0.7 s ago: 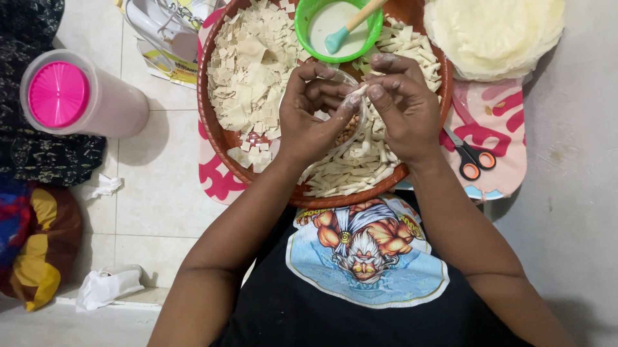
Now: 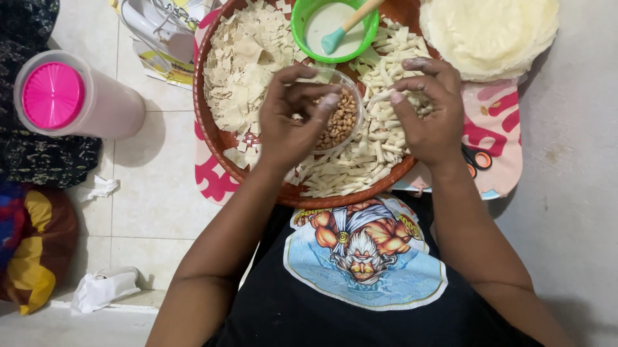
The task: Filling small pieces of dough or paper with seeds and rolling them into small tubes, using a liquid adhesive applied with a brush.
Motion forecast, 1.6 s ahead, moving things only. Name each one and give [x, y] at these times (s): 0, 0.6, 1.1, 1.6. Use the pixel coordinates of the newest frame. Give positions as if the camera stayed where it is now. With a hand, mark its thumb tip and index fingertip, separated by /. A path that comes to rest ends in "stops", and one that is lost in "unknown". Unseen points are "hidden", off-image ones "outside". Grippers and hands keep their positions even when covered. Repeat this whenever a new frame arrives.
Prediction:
small square dough wrapper piece: hidden [266, 157] [277, 163] [271, 157]
left hand: [334, 101]/[312, 72] [256, 158]/[260, 134] [270, 169]/[273, 160] [264, 155]/[264, 145]
right hand: [395, 98]/[396, 93] [401, 101]/[408, 79] [378, 115]/[374, 110] [305, 121]/[303, 107]

